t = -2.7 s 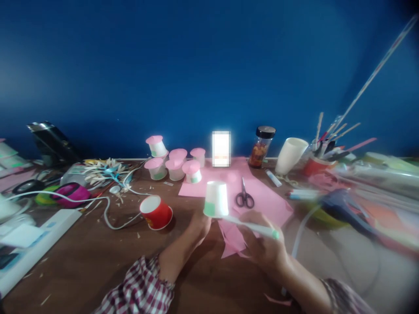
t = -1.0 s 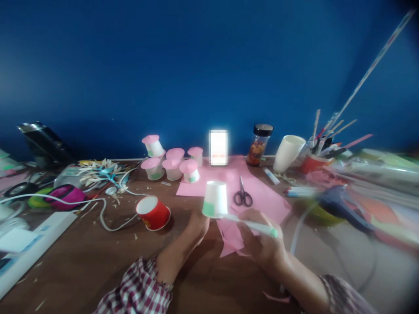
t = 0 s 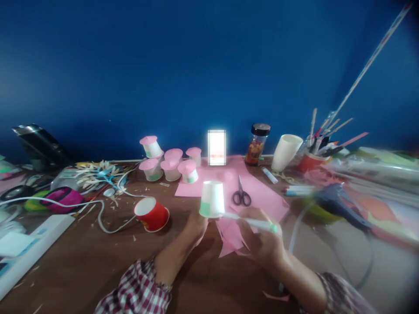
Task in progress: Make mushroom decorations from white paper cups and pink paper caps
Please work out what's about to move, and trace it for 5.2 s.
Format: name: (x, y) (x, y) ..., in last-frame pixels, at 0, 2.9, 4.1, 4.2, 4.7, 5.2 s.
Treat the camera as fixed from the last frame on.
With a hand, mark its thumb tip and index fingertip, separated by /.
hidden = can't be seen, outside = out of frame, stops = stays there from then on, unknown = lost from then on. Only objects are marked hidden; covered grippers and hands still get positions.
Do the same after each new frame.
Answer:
white paper cup with green print: (212, 200) (202, 195) (205, 192) (208, 200) (212, 202) (213, 202)
white and green craft knife: (251, 222) (242, 203) (252, 191) stops
left hand: (217, 207)/(216, 209) (214, 205)/(210, 204) (209, 200)/(207, 200) (211, 201)/(207, 205) (212, 203)/(209, 204) (213, 207)/(210, 207)
right hand: (242, 220)/(240, 220) (248, 211)/(235, 195) (240, 203)/(240, 198) (241, 203)/(240, 198) (248, 203)/(244, 201) (247, 203)/(242, 196)

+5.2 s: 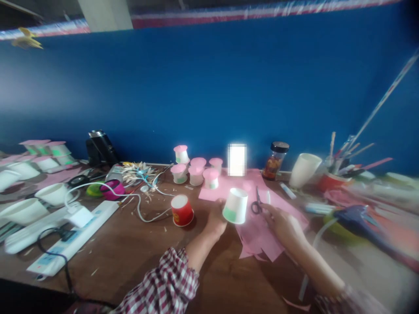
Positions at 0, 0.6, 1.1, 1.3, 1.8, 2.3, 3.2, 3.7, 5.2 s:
white paper cup with green print: (236, 206) (231, 202) (232, 204) (232, 205) (226, 198) (231, 203) (248, 205) (246, 214) (244, 212)
white and green craft knife: (269, 199) (272, 201) hidden hidden hidden hidden hidden (285, 215) (285, 215)
left hand: (235, 210)/(233, 209) (234, 207)/(233, 210) (236, 206)/(233, 211) (237, 208)/(234, 212) (228, 203)/(226, 203) (232, 209)/(227, 201) (235, 202)/(235, 202) (247, 215)/(246, 199) (245, 211)/(240, 200)
right hand: (266, 212)/(261, 206) (269, 213)/(272, 208) (275, 217)/(277, 213) (275, 216)/(277, 210) (276, 216)/(277, 208) (271, 213)/(274, 210) (258, 201)/(260, 188) (252, 212)/(252, 190) unknown

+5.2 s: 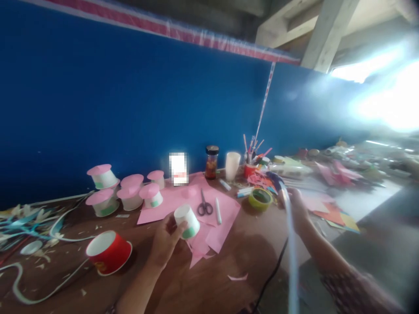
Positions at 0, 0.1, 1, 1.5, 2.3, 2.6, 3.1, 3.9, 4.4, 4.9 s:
blue hot glue gun: hidden (275, 183) (227, 207) (226, 210) (224, 211) (228, 206) (224, 212) stops

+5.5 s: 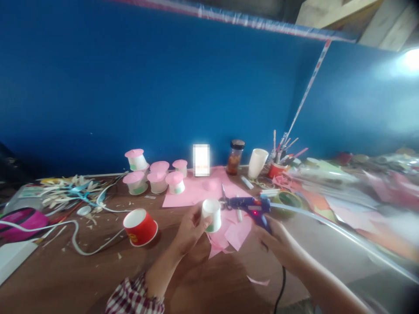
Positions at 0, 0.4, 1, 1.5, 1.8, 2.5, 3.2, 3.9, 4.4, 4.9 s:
blue hot glue gun: (253, 208) (255, 209) (253, 208) (253, 208) (252, 211) (253, 209) (249, 214) (250, 215) (250, 215) (296, 193)
left hand: (213, 216)/(213, 201) (211, 214)/(210, 200) (210, 214)/(208, 198) (210, 213)/(208, 198) (210, 213)/(208, 198) (212, 216)/(209, 200) (213, 219)/(208, 203) (212, 216)/(205, 201) (211, 215)/(204, 201) (209, 212)/(202, 199)
right hand: (250, 226)/(256, 231) (252, 229)/(260, 236) (250, 226)/(256, 236) (251, 226)/(257, 236) (249, 227)/(256, 238) (251, 226)/(255, 233) (249, 230)/(254, 235) (248, 231)/(253, 239) (248, 232)/(252, 239) (293, 207)/(294, 201)

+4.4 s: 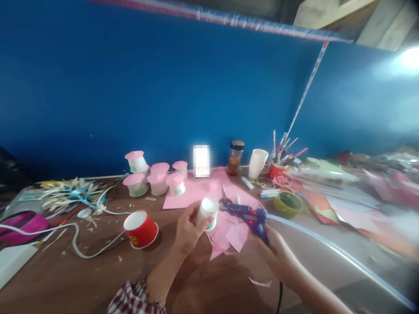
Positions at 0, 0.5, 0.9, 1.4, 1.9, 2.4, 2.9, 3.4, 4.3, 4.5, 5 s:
white paper cup with green print: (208, 214) (207, 212) (200, 208) (194, 209) (196, 210) (199, 212) (199, 213) stops
blue hot glue gun: (251, 215) (297, 193) (295, 199) (291, 200) (286, 201) stops
round pink paper cap: (213, 186) (213, 186) (213, 186) (213, 186) (212, 186) (211, 185) (211, 179) (205, 197) (199, 202) stops
left hand: (212, 217)/(205, 202) (210, 213)/(203, 200) (204, 207)/(196, 198) (195, 205)/(192, 197) (197, 207)/(194, 198) (200, 209)/(198, 201) (201, 209)/(199, 201) (203, 210)/(199, 201) (203, 210)/(197, 200) stops
right hand: (249, 233)/(253, 240) (294, 207)/(295, 201) (302, 212)/(301, 205) (262, 192)/(259, 187) unknown

